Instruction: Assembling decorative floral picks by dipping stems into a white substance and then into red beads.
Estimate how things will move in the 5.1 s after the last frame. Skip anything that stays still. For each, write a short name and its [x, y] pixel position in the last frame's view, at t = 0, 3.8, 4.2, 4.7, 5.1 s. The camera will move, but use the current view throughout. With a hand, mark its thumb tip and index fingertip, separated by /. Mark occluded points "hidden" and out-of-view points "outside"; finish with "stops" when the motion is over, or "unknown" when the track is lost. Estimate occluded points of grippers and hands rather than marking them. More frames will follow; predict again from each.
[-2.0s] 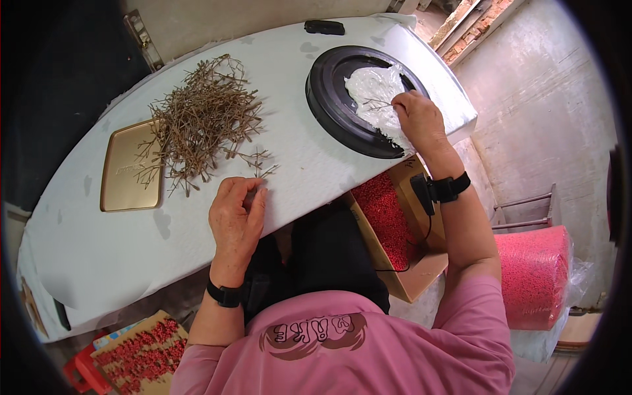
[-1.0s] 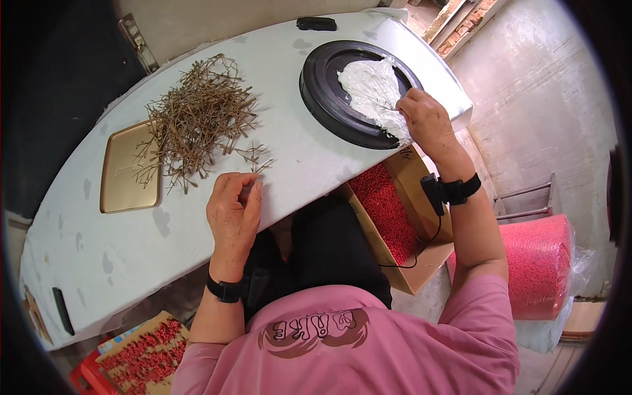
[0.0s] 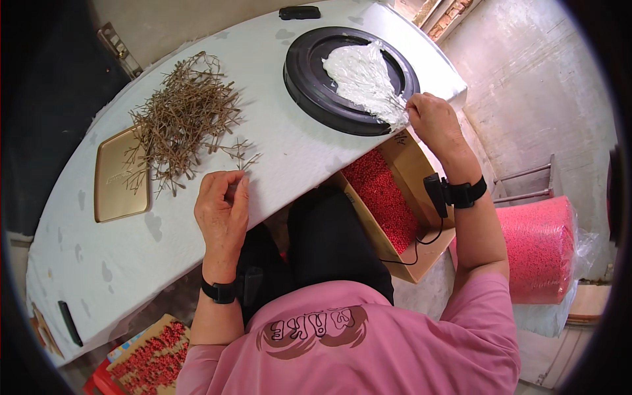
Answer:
brown branched floral stem: [397, 104] [404, 116] [385, 112] [388, 106] [386, 105]
right hand: [412, 106]/[412, 106] [426, 121]/[421, 113] [402, 119]/[396, 112] [413, 112]/[408, 104] [402, 108]/[398, 103]

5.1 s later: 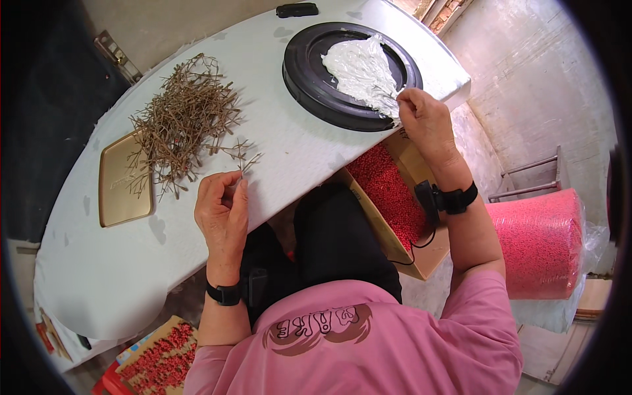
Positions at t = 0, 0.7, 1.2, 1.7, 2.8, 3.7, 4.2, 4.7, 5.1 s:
brown branched floral stem: [387, 98] [392, 99] [398, 106] [401, 97] [418, 164] [394, 164] [372, 178] stops
left hand: [242, 183]/[238, 174] [241, 182]/[238, 174] [242, 181]/[237, 173] [240, 181]/[237, 173] [426, 188]/[428, 190] [393, 178]/[394, 182] [364, 191]/[360, 189] [363, 190]/[361, 185] [359, 187]/[357, 186]
right hand: [404, 100]/[400, 95] [411, 100]/[408, 94] [418, 114]/[415, 108] [424, 108]/[420, 101] [431, 183]/[435, 179] [418, 184]/[416, 177] [378, 202]/[375, 200] [381, 227]/[380, 224] [379, 229]/[378, 224]

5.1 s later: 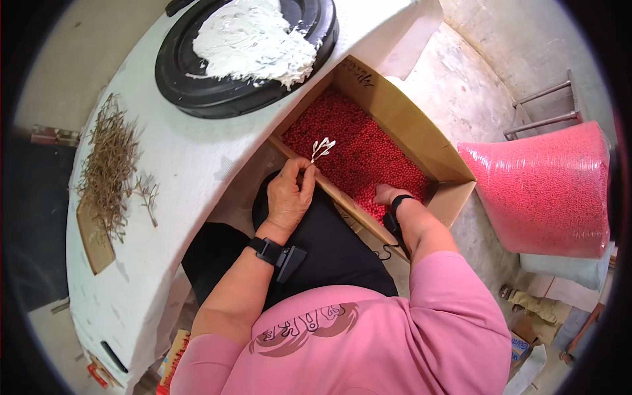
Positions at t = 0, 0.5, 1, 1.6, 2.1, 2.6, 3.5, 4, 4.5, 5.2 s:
brown branched floral stem: [320, 150] [328, 138] [336, 146] [346, 155] [338, 162] [348, 152] [345, 152] [343, 152] [335, 148] [349, 148]
small white bowl: hidden [377, 158] [378, 132] [370, 174] [385, 149] [381, 175] [374, 136] [381, 177] [381, 152] [383, 155]
left hand: [309, 168]/[307, 167] [322, 156]/[318, 154] [332, 159]/[330, 157] [330, 156]/[330, 153] [325, 158]/[325, 155] [329, 160]/[329, 156] [327, 156]/[324, 150] [324, 156]/[323, 152] [326, 153]/[322, 147] [327, 158]/[328, 150]
right hand: [373, 198]/[373, 191] [393, 157]/[381, 144] [388, 133]/[395, 112] [375, 174]/[369, 165] [394, 148]/[393, 126] [375, 176]/[379, 164] [386, 127]/[384, 107] [379, 173]/[384, 166] [393, 155]/[387, 141] [376, 160]/[387, 146]

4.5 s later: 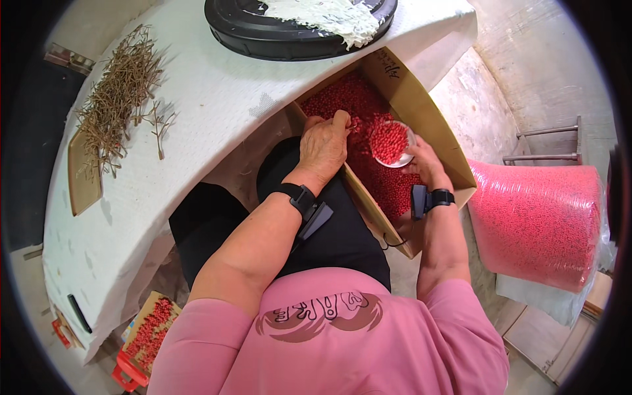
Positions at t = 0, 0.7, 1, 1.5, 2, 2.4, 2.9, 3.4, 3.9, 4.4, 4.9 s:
brown branched floral stem: [357, 125] [369, 129] [367, 130] [363, 133] [363, 133] [358, 122] [357, 125] [358, 121] [373, 108] [129, 246] [192, 358]
small white bowl: [392, 144] [390, 149] [376, 171] [405, 116] [406, 130] [381, 176] [401, 120] [405, 117] hidden hidden hidden
left hand: [346, 129]/[345, 122] [347, 134]/[349, 126] [345, 132]/[351, 125] [342, 130]/[346, 127] [347, 127]/[343, 126] [348, 126]/[346, 124] [340, 127]/[341, 123] [342, 127]/[344, 125] [355, 112]/[352, 107] [133, 285]/[133, 283] [200, 363]/[202, 363]
right hand: [403, 148]/[399, 135] [383, 152]/[396, 141] [378, 164]/[378, 156] [419, 116]/[421, 97] [403, 130]/[421, 113] [373, 169]/[375, 165] [414, 120]/[414, 105] [405, 123]/[426, 100] [391, 160]/[389, 148] [377, 118]/[376, 124] [374, 122]/[378, 109]

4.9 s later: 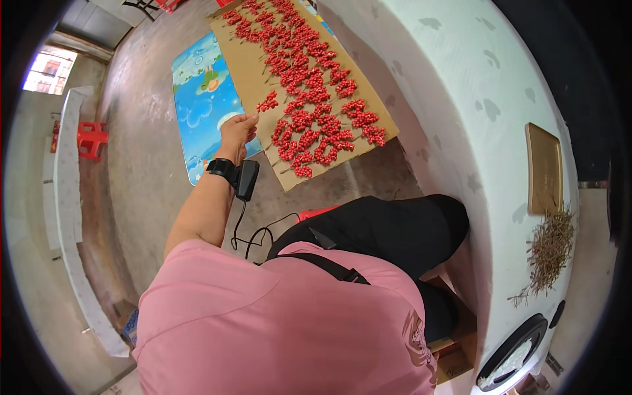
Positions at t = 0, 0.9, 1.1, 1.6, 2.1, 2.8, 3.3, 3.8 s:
brown branched floral stem: [517, 297] [517, 297] [517, 297] [517, 297] [517, 297] [508, 297] [525, 273] [510, 288]
brown branched floral stem: [525, 291] [525, 291] [525, 291] [525, 291] [525, 291] [523, 299] [508, 294] [524, 295]
left hand: [258, 114]/[257, 116] [266, 113]/[263, 114] [266, 116]/[263, 119] [288, 83]/[289, 75] [504, 296]/[507, 289] [504, 290]/[511, 288] [513, 282]/[520, 279] [512, 282]/[517, 276]
right hand: [429, 348]/[433, 350] [426, 357]/[429, 356] [424, 357]/[426, 357] [422, 346]/[423, 348] [417, 355]/[422, 353] [504, 317]/[513, 312] [512, 300]/[520, 294] [503, 297]/[510, 294]

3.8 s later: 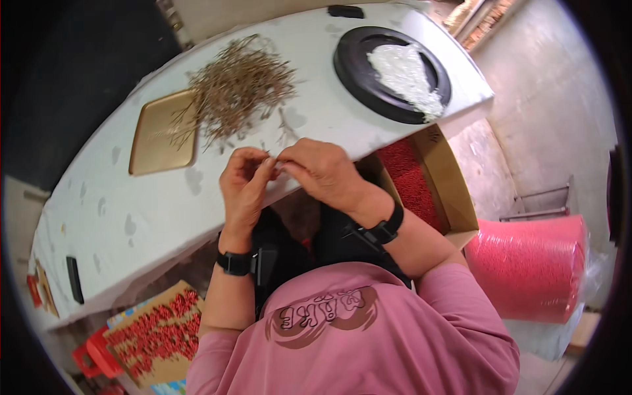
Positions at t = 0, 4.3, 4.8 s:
brown branched floral stem: [275, 162] [431, 114] [434, 110]
right hand: [291, 165]/[284, 157] [447, 122]/[444, 115] [449, 111]/[447, 108]

